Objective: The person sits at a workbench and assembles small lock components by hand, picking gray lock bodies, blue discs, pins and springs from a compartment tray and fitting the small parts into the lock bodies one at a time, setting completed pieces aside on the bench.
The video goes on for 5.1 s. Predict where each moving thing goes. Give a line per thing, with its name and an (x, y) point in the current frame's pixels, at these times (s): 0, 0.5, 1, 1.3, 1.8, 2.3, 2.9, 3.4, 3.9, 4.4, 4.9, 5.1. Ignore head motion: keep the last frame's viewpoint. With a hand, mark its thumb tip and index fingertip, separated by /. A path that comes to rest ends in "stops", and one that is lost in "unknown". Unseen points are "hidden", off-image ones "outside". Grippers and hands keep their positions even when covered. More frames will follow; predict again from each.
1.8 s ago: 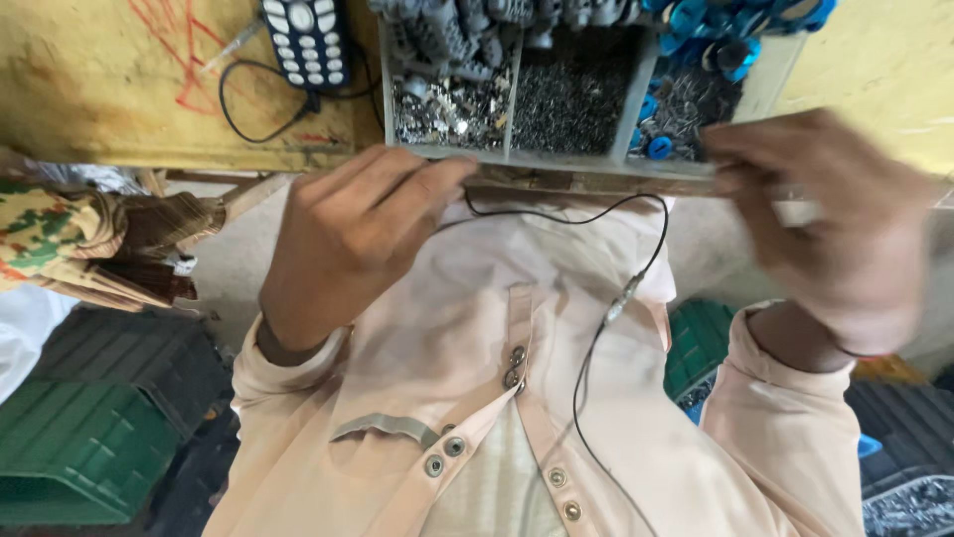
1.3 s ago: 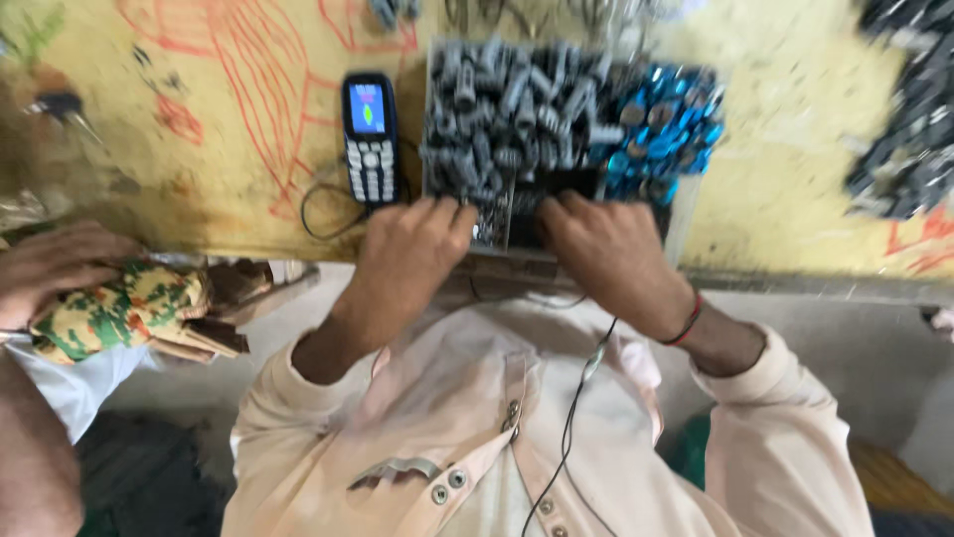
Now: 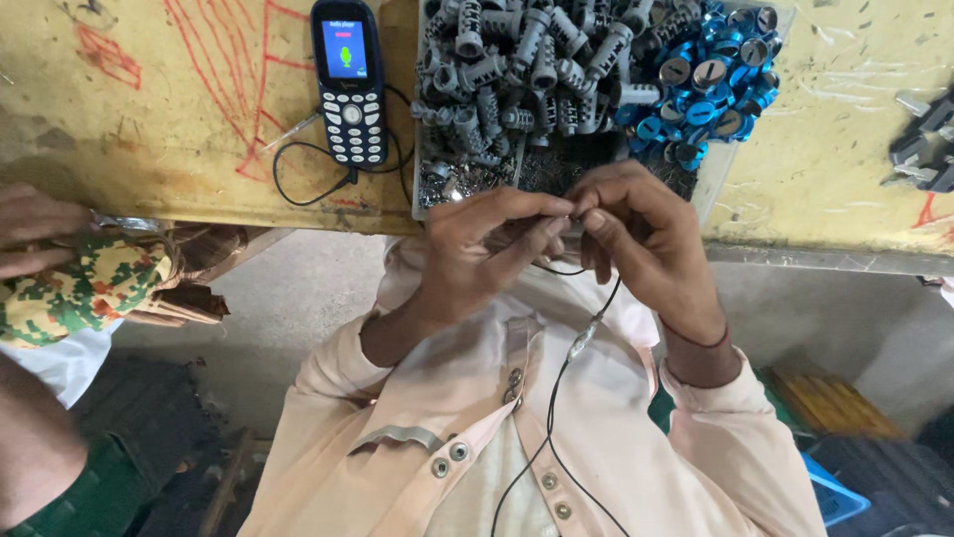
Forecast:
tiny metal lock shutter: (572, 215) (584, 216) (559, 252) (561, 244) (590, 247) (560, 328) (500, 295) (502, 296) (562, 232) (583, 259) (584, 275) (584, 260)
left hand: (551, 226)/(562, 208) (567, 220)/(584, 202) (548, 253)/(556, 242) (554, 238)/(560, 229) (576, 249)/(580, 238) (547, 328)/(547, 321) (487, 286)/(488, 285) (492, 286)/(493, 273) (547, 235)/(558, 223) (573, 259)/(581, 249) (569, 282)/(580, 267) (575, 263)/(583, 253)
right hand: (594, 208)/(588, 208) (595, 215)/(583, 211) (584, 247)/(591, 205) (641, 346)/(575, 305) (688, 354)/(681, 312) (546, 243)/(539, 208) (483, 250)/(466, 227) (490, 256)/(477, 235) (546, 276)/(540, 253) (626, 260)/(633, 240) (596, 278)/(616, 259) (637, 241)/(647, 239)

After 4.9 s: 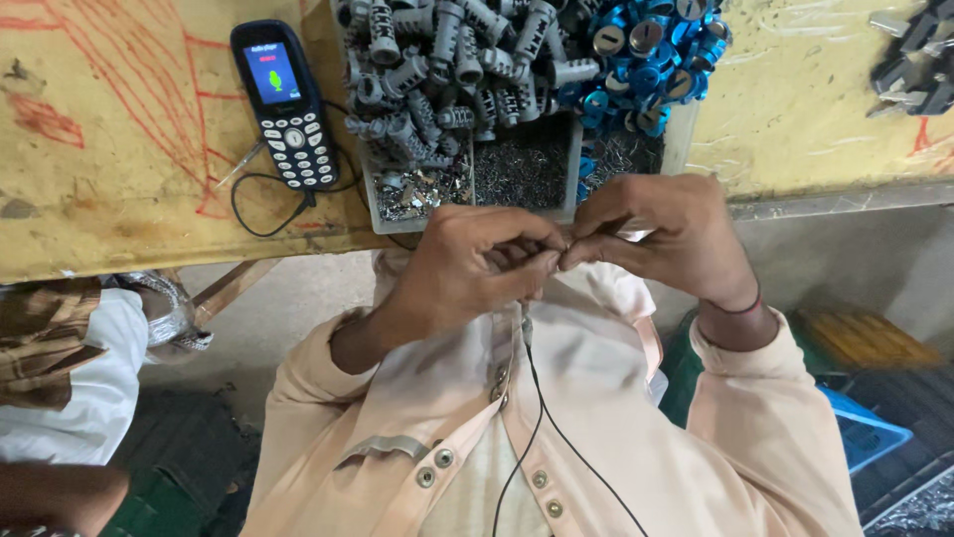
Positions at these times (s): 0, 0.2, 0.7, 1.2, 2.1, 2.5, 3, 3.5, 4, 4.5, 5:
gray lock cylinder: hidden hidden hidden hidden hidden hidden (590, 220) (573, 235) (571, 246) (572, 247) (554, 251)
tiny metal lock shutter: (562, 255) (559, 240) (561, 237) (583, 227) (550, 251) (557, 255) (566, 244) (557, 240) hidden hidden hidden
left hand: (548, 265)/(557, 248) (550, 245)/(557, 233) (553, 241)/(555, 229) (567, 231)/(579, 223) (538, 256)/(548, 238) (544, 265)/(548, 257) (553, 251)/(557, 246) (552, 245)/(544, 240) (553, 253)/(539, 251) (551, 258)/(539, 250) (555, 272)/(553, 244)
right hand: (577, 255)/(593, 232) (611, 209)/(621, 205) (644, 180)/(651, 176) (596, 240)/(606, 237) (568, 253)/(569, 242) (583, 232)/(593, 186) (586, 237)/(588, 190) (589, 226)/(576, 217) (592, 233)/(573, 228) (582, 244)/(580, 233) (592, 241)/(596, 223)

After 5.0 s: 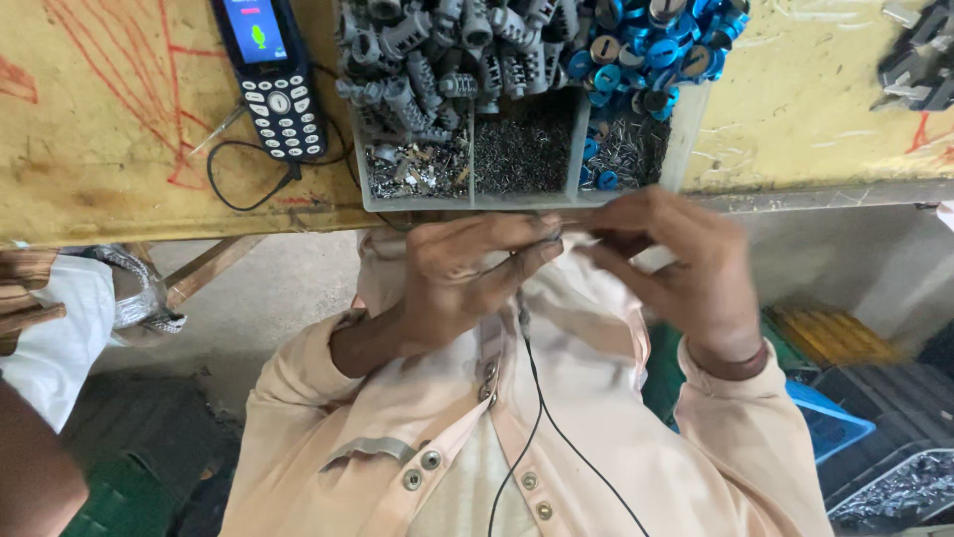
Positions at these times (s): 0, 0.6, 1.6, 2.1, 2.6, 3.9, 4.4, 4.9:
gray lock cylinder: (550, 234) (562, 225) (534, 243) (541, 224) hidden (799, 49) stops
blue lock cap: hidden hidden (542, 246) (555, 226) hidden (798, 71) stops
pair of black-headed keys on a ring: hidden hidden hidden outside hidden (787, 113) stops
left hand: (551, 255)/(551, 226) (548, 244)/(564, 227) (539, 259)/(558, 228) (559, 233)/(571, 207) (563, 250)/(593, 220) (429, 194)/(426, 177) (439, 197)/(433, 176) (435, 185)/(420, 175)
right hand: (590, 224)/(597, 205) (623, 155)/(632, 147) (554, 249)/(551, 190) outside (630, 241)/(600, 193) (557, 167)/(556, 155) (559, 160)/(558, 147) (552, 169)/(556, 154)

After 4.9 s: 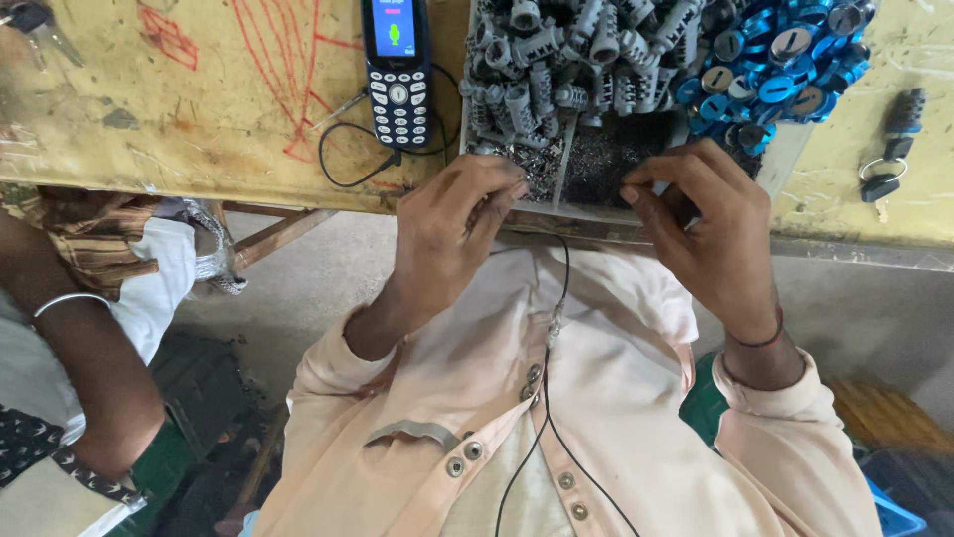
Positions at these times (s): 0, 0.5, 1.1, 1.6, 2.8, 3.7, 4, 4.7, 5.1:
tiny metal lock shutter: hidden (510, 168) (632, 242) (615, 250) (653, 258) (647, 252) (645, 267) (642, 274) (632, 282)
left hand: (518, 193)/(508, 181) (494, 191)/(506, 169) (615, 247)/(641, 224) (605, 257)/(609, 242) (641, 264)/(642, 246) (634, 253)/(640, 229) (629, 268)/(641, 258) (631, 279)/(645, 267) (610, 285)/(626, 278)
right hand: (631, 195)/(639, 180) (636, 192)/(645, 180) (648, 247)/(643, 238) (727, 200)/(743, 197) (654, 275)/(661, 267) (651, 270)/(660, 259) (643, 267)/(678, 251) (639, 293)/(663, 271) (632, 316)/(651, 270)

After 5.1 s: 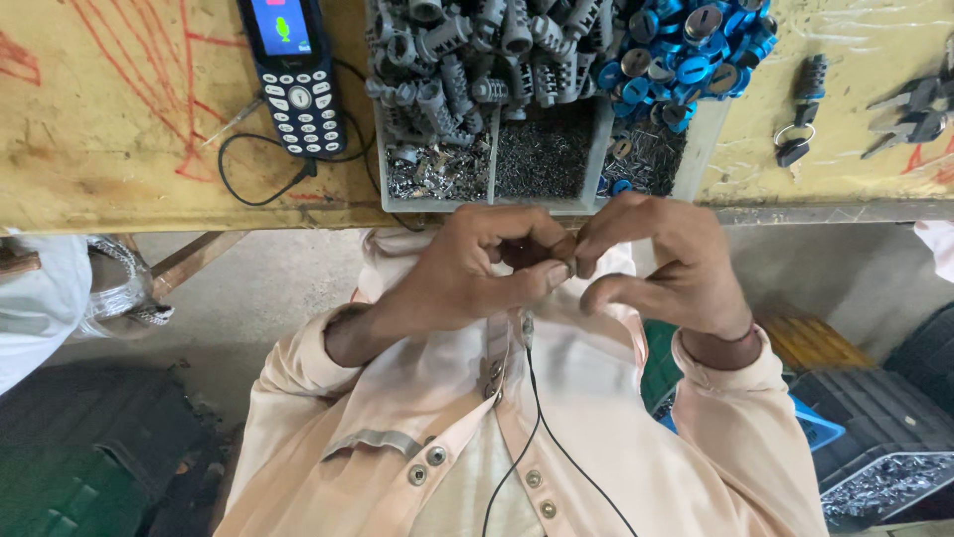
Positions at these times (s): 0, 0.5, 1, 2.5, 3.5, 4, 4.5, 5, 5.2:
gray lock cylinder: (812, 76) (812, 76) (812, 76) (812, 76) (812, 76) (812, 76) (812, 76) (795, 100) (844, 124)
blue lock cap: (809, 97) (809, 97) (809, 97) (809, 97) (809, 97) (809, 97) (809, 97) (787, 116) (861, 126)
pair of black-headed keys on a ring: (794, 137) (794, 137) (794, 137) (794, 137) (794, 137) (794, 137) (794, 137) (786, 156) (839, 173)
gray lock cylinder: hidden (664, 88) (575, 226) (556, 214) (573, 211) (572, 215) (560, 227) (568, 223) (585, 227)
blue lock cap: hidden hidden hidden hidden (644, 110) (662, 147) (571, 225) (580, 226) (600, 229)
tiny metal lock shutter: (571, 267) (574, 275) (564, 234) hidden hidden hidden hidden hidden hidden
left hand: (549, 273)/(565, 263) (560, 281)/(568, 263) (554, 243)/(548, 235) (544, 236)/(548, 217) (554, 221)/(565, 206) (559, 225)/(572, 213) (553, 253)/(569, 232) (571, 231)/(589, 200) (586, 234)/(606, 200)
right hand: (574, 301)/(587, 254) (642, 105)/(647, 70) (582, 224)/(587, 196) outside (630, 123)/(665, 103) (650, 177)/(683, 148) (586, 243)/(601, 211) (767, 172)/(808, 165) (805, 187)/(836, 167)

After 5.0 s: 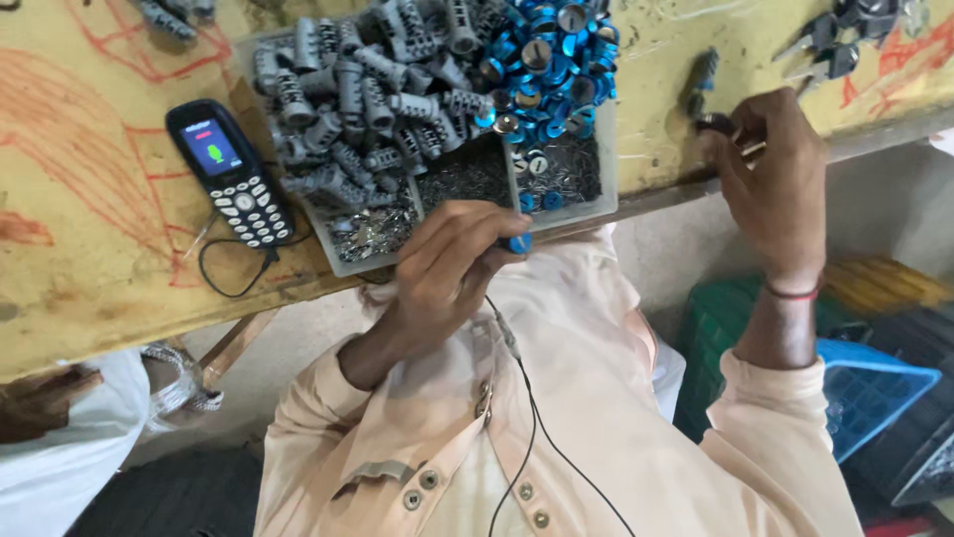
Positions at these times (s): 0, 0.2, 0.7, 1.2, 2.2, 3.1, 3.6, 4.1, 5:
gray lock cylinder: (704, 70) (731, 88) (472, 190) hidden hidden hidden hidden hidden hidden
blue lock cap: (701, 87) (745, 87) (484, 194) hidden hidden hidden hidden hidden hidden
pair of black-headed keys on a ring: (714, 122) (744, 134) (518, 222) hidden hidden hidden hidden hidden hidden
tiny metal lock shutter: hidden hidden hidden hidden (501, 224) (492, 259) (501, 242) stops
left hand: (516, 249)/(514, 220) (529, 249)/(526, 217) (526, 262)/(516, 224) (388, 223)/(383, 212) (480, 237)/(486, 212) (482, 265)/(483, 247) (496, 254)/(493, 235) stops
right hand: (710, 139)/(746, 123) (726, 152)/(755, 124) (523, 283)/(539, 203) (502, 210)/(513, 192) (517, 213)/(514, 209) (483, 241)/(444, 193) unknown

